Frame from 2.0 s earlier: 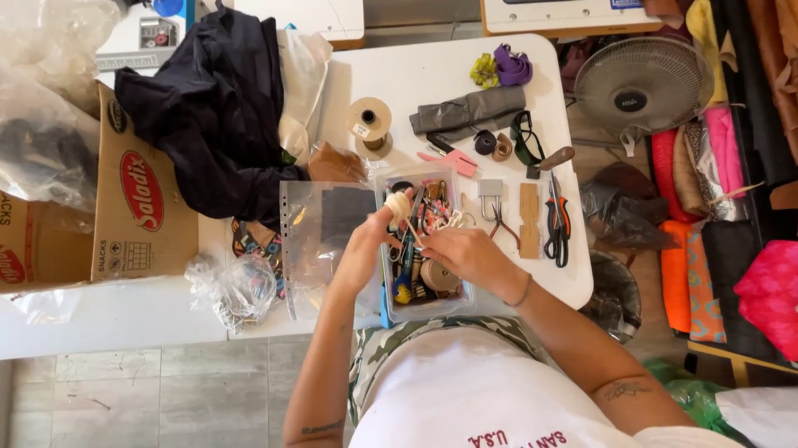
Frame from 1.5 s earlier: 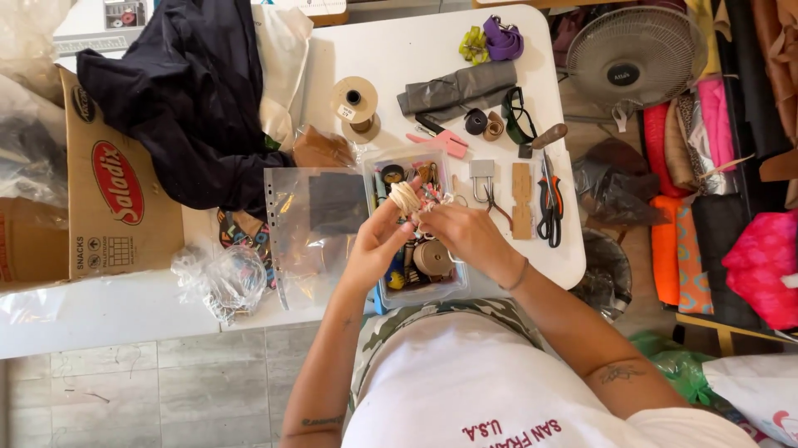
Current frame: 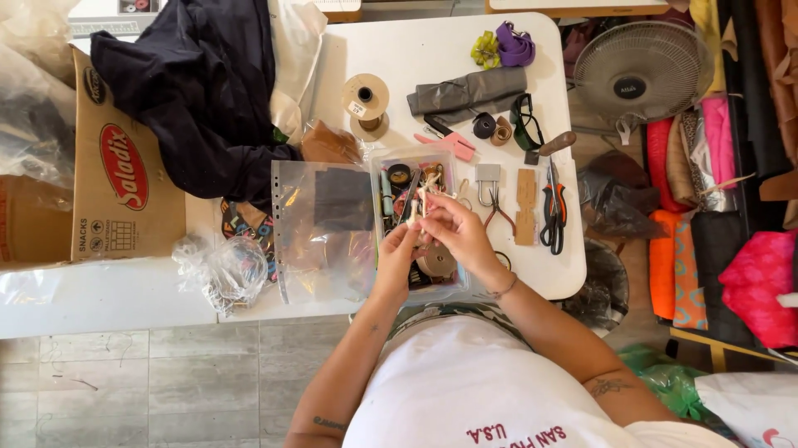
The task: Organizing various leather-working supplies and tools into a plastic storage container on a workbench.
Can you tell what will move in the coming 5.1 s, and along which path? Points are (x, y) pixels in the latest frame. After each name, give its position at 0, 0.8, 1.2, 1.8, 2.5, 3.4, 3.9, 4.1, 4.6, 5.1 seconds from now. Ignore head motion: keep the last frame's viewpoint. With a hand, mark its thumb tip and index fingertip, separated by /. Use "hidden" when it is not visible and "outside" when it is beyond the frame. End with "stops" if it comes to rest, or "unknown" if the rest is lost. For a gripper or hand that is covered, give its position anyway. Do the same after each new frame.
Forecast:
cream cord bundle: (416, 217) (399, 252) (438, 219) (436, 242) (438, 233) (408, 210) (406, 214) (421, 257) (408, 217) (406, 203)
left hand: (418, 225)/(427, 226) (384, 254)/(408, 262) (382, 229)/(390, 234) (432, 235)/(448, 239) (443, 242)/(448, 234) (395, 221)/(411, 202) (394, 226)/(403, 220) (377, 231)/(441, 247) (338, 229)/(420, 206) (356, 224)/(405, 200)
right hand: (423, 224)/(425, 195) (493, 99)/(492, 79) (510, 56)/(490, 50) (434, 218)/(425, 220) (428, 212)/(431, 201) (416, 250)/(423, 247) (426, 247)/(435, 249) (432, 225)/(436, 227) (423, 246)/(430, 244) (417, 250)/(428, 249)

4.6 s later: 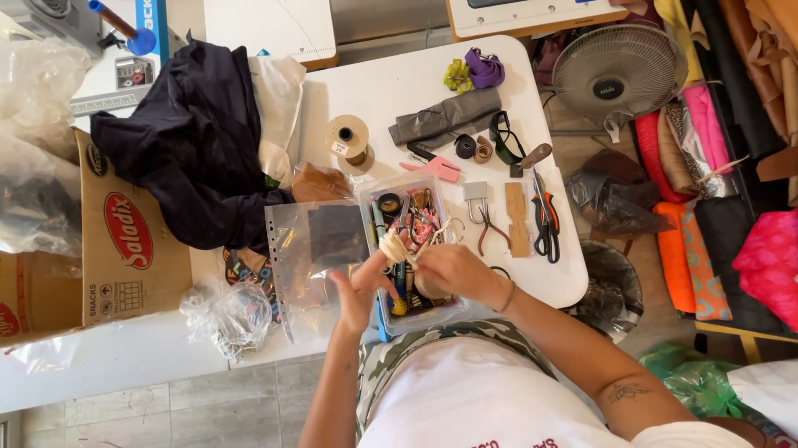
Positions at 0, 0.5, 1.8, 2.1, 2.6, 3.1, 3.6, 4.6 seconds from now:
cream cord bundle: (394, 246) (391, 233) (378, 226) (381, 237) (376, 217) (376, 221) (418, 266) (415, 277)
left hand: (325, 267)/(403, 235) (342, 260)/(390, 230) (328, 260)/(380, 213) (308, 254)/(391, 220) (317, 254)/(376, 206) (298, 257)/(377, 205) (346, 258)/(436, 258) (427, 300)/(420, 288)
right hand: (413, 272)/(421, 269) (407, 277)/(418, 274) (412, 269)/(409, 267) (418, 247)/(421, 246) (413, 260)/(414, 259) (408, 266)/(423, 267) (429, 224)/(425, 220) (423, 290)/(411, 265)

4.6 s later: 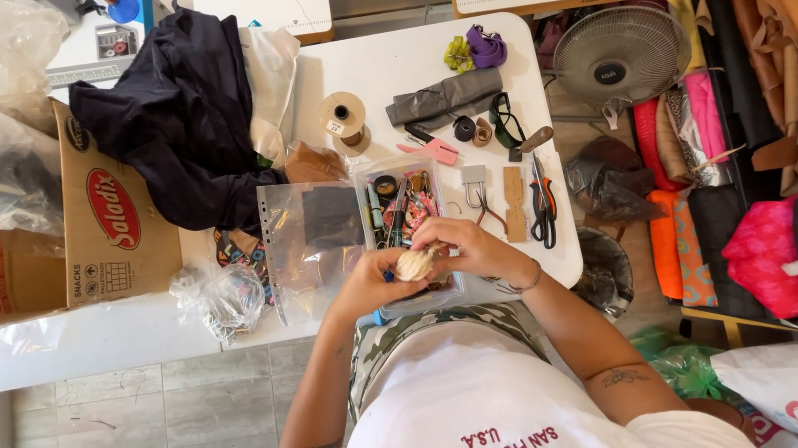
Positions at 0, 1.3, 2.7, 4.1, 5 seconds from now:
cream cord bundle: (415, 264) (413, 248) (420, 237) (411, 227) (405, 205)
left hand: (427, 286)/(420, 275) (402, 251)/(404, 226) (412, 251)/(412, 211) (419, 237)/(410, 225) (409, 213)/(399, 201)
right hand: (423, 276)/(411, 251) (446, 236)/(438, 228) (431, 253)/(433, 222) (419, 243)/(426, 238) (427, 220)/(448, 215)

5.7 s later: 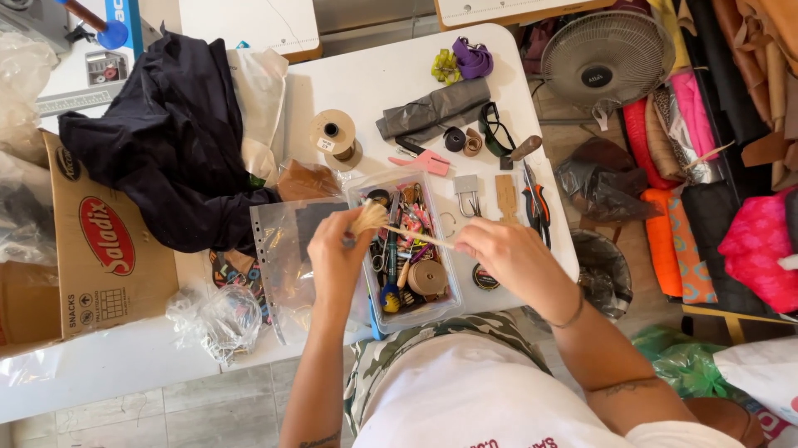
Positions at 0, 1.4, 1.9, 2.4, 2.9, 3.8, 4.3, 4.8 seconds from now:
cream cord bundle: (370, 218) (439, 262) (432, 266) (435, 270) (429, 270) (428, 238) (429, 259) (406, 237)
left hand: (373, 229)/(365, 211) (428, 266)/(442, 261) (413, 271)/(432, 266) (418, 276)/(431, 273) (406, 264)/(414, 248) (420, 244)/(420, 224) (421, 275)/(430, 275) (411, 251)/(385, 244)
right hand: (463, 246)/(458, 248) (493, 223)/(492, 218) (458, 227)/(453, 218) (444, 223)/(439, 206) (425, 253)/(425, 253) (437, 243)/(428, 235) (427, 260)/(433, 251) (428, 231)/(426, 235)

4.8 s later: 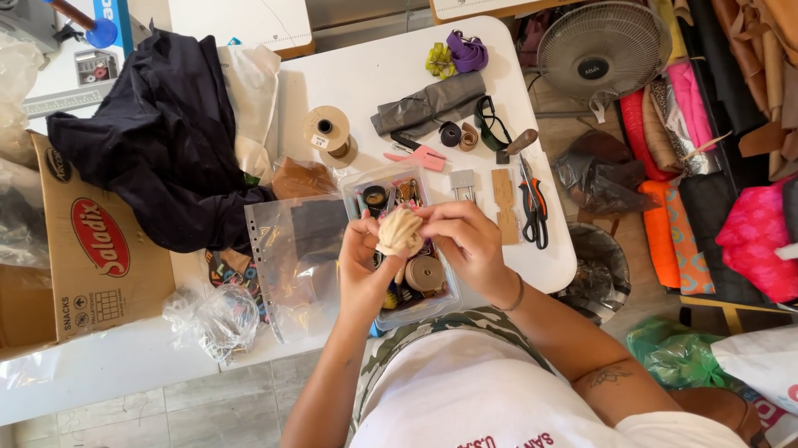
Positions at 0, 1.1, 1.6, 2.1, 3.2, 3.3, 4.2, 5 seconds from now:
cream cord bundle: (400, 233) (403, 220) (388, 221) (422, 251) (410, 257) (408, 260) (394, 260) (458, 165)
left hand: (405, 247)/(379, 240) (405, 238)/(386, 218) (395, 232)/(377, 218) (424, 265)/(411, 246) (403, 256)/(389, 236) (401, 256)/(386, 235) (396, 252)/(400, 246) unknown
right hand: (422, 227)/(420, 230) (430, 223)/(430, 225) (427, 255)/(429, 255) (406, 237)/(408, 231) (411, 271)/(423, 238) (406, 274)/(421, 241) (387, 282)/(406, 257) (468, 176)/(468, 161)

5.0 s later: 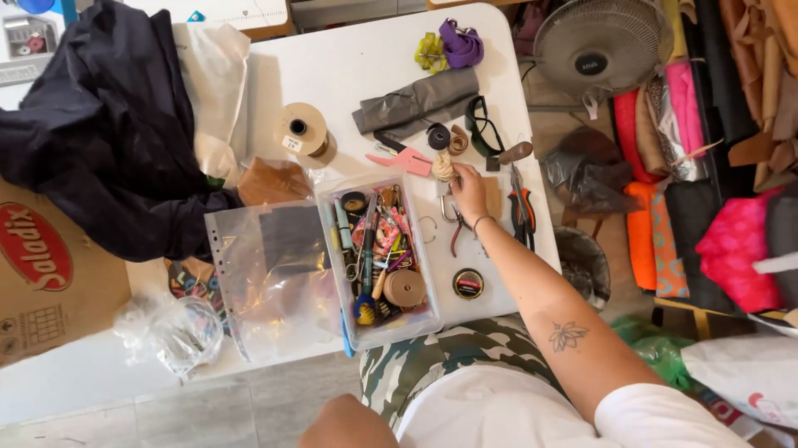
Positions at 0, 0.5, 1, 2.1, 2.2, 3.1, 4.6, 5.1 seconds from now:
clear plastic storage container: (378, 259) (378, 259) (378, 259) (354, 261) (346, 261) (331, 265) stops
black marker pen: (372, 236) (372, 236) (370, 222) (457, 232) (449, 234) (405, 225) (416, 238) (416, 238)
red-handled pliers: (456, 221) (456, 221) (456, 221) (456, 221) (437, 242) (473, 235) stops
thin metal ring: (426, 229) (426, 229) (426, 229) (426, 229) (426, 229) (412, 219) (355, 149) (355, 149)
silver metal scissors: (359, 251) (359, 251) (359, 251) (359, 251) (359, 251) (359, 251) (309, 250) (565, 209)
right hand: (453, 179)/(454, 163) (386, 244)/(376, 244) (358, 237)/(370, 248) (458, 242)/(461, 237) (453, 247)/(456, 241) (412, 232)/(416, 229) (398, 266)/(403, 249) (535, 214)/(548, 216)

